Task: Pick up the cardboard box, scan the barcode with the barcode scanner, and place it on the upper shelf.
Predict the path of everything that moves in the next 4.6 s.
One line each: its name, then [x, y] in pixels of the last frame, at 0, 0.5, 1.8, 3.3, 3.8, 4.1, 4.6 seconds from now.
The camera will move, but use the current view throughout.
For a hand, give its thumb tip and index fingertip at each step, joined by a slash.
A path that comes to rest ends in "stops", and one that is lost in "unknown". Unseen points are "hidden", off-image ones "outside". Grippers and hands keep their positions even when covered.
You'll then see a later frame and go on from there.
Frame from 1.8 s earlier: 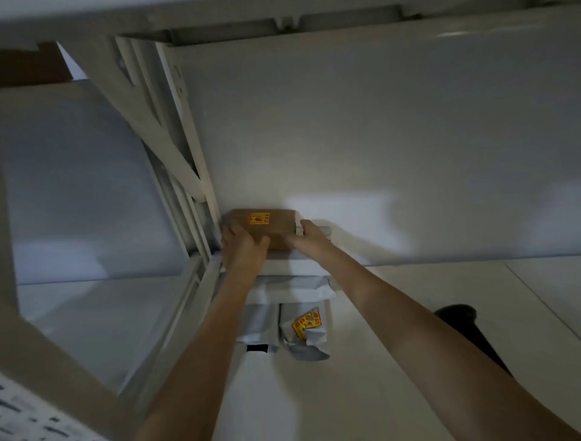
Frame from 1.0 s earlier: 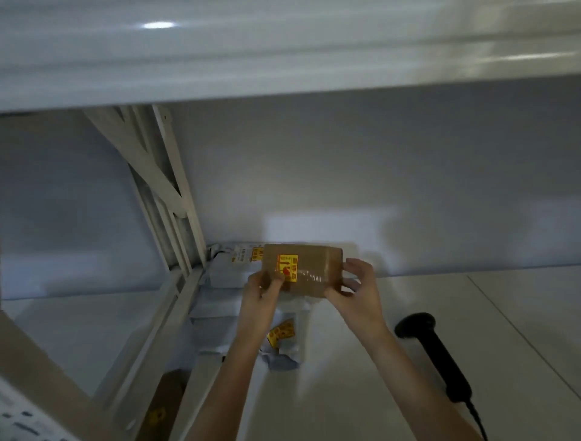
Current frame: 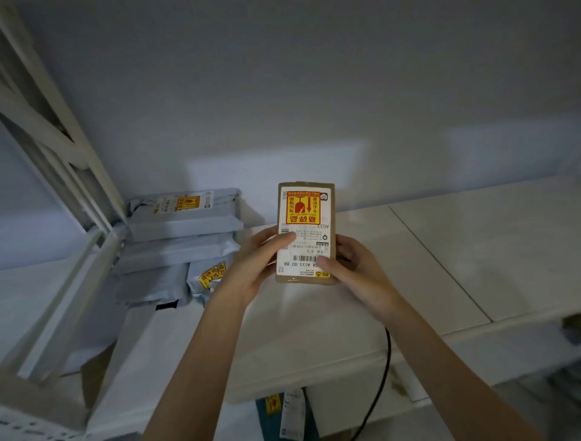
small brown cardboard box: [306, 232] [298, 275] [281, 246] [292, 262] [376, 279] [519, 339] hidden
black corded barcode scanner: [357, 273] [357, 273] [330, 254] [333, 277] [327, 265] stops
left hand: [295, 237]/[294, 230] [301, 275]/[308, 230] [280, 252]/[269, 250] [279, 258]/[274, 266] [355, 276]/[357, 272] [548, 418]/[448, 291] unknown
right hand: [316, 259]/[321, 237] [317, 284]/[313, 239] [313, 270]/[314, 263] [324, 271]/[329, 273] [394, 298]/[391, 237] [563, 360]/[550, 284] unknown

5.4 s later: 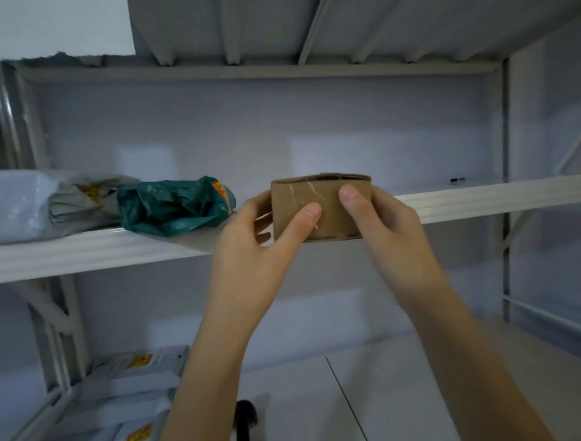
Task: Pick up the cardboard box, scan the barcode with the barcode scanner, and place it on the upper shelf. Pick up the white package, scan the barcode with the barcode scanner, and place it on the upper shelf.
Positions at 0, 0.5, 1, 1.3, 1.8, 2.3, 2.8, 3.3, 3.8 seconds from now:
small brown cardboard box: [321, 207] [287, 187] [285, 187] [286, 190] hidden hidden hidden hidden hidden
boxy white package with fragile sticker on its label: [134, 371] [134, 371] [134, 371] [134, 371] [134, 371] [134, 371] [135, 371] [148, 370] [164, 395]
left hand: [327, 200]/[293, 186] [287, 183]/[275, 174] [285, 183]/[254, 167] [278, 264]/[266, 234] [174, 409]/[169, 408] [101, 395]/[86, 390] [104, 383]/[86, 380] [101, 388]/[103, 389] [135, 395]/[146, 394]
right hand: [342, 189]/[324, 195] [303, 173]/[292, 177] [298, 180]/[307, 158] [322, 242]/[307, 245] [214, 374]/[214, 373] [160, 377]/[179, 373] [156, 363]/[162, 377] [177, 362]/[187, 364] [204, 352]/[212, 344]

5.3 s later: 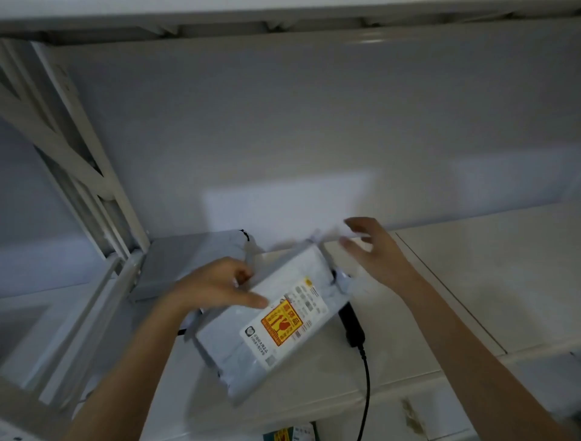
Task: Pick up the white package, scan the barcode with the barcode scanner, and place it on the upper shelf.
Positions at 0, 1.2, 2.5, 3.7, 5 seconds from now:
black corded barcode scanner: [350, 320] [311, 284] [331, 308] [328, 289] [328, 289]
boxy white package with fragile sticker on its label: [271, 318] [275, 282] [282, 300] hidden outside
left hand: [273, 310]/[256, 294] [278, 298]/[263, 296] [257, 297]/[244, 304] unknown
right hand: [342, 239]/[344, 222] [306, 308]/[308, 303] [322, 307]/[333, 311] unknown

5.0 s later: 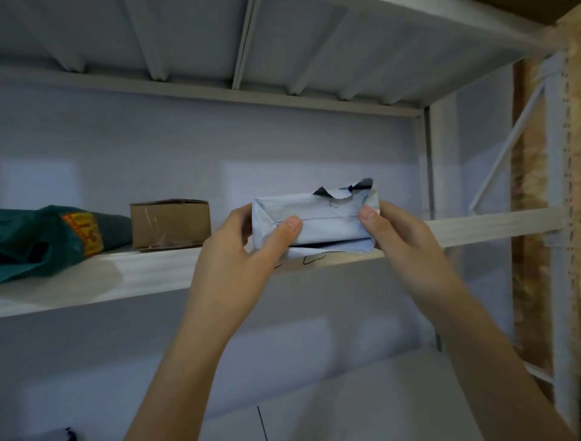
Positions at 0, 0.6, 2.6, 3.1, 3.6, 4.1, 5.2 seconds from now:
large flat white package: [45, 436] [45, 436] [45, 436] outside outside outside outside
left hand: [299, 216]/[283, 209] [288, 212]/[263, 211] outside outside outside outside outside
right hand: [359, 207]/[342, 215] [322, 211]/[328, 224] outside unknown

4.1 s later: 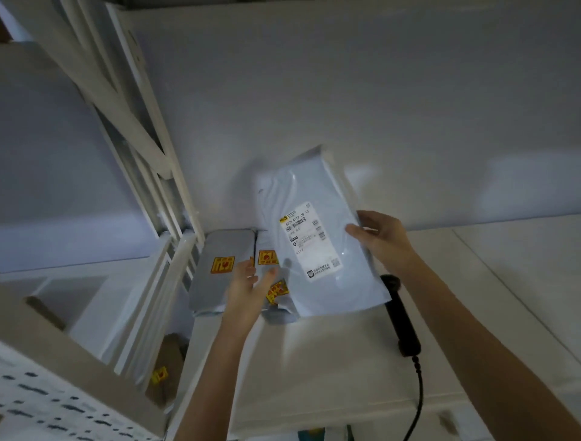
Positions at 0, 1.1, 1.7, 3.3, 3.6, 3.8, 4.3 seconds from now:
black corded barcode scanner: [399, 316] [403, 313] [441, 273] hidden hidden hidden [395, 288]
large flat white package: [318, 238] [327, 265] [350, 251] hidden [391, 274] [433, 294] outside
left hand: [276, 267]/[261, 263] [317, 291]/[310, 272] [346, 280]/[332, 258] unknown
right hand: [347, 229]/[345, 219] [377, 299]/[378, 308] [415, 273]/[425, 299] unknown

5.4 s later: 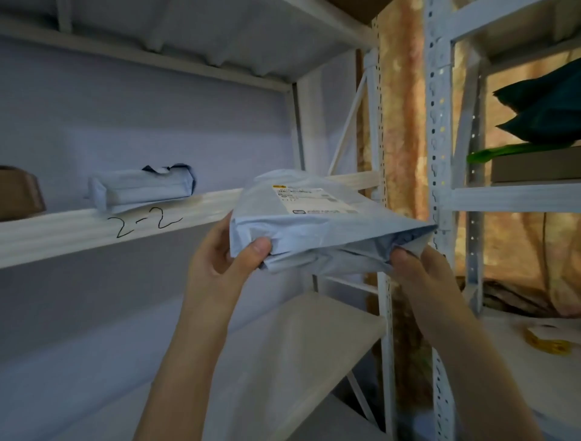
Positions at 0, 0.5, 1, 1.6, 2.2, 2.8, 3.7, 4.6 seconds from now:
large flat white package: [318, 223] [289, 170] [270, 171] [273, 173] hidden hidden hidden hidden
left hand: [263, 249]/[262, 215] [256, 174]/[249, 167] [242, 170]/[241, 176] [241, 188]/[238, 178] outside outside outside outside
right hand: [382, 256]/[374, 237] [326, 171]/[318, 172] [293, 167]/[291, 176] [299, 187]/[299, 183] outside outside outside outside

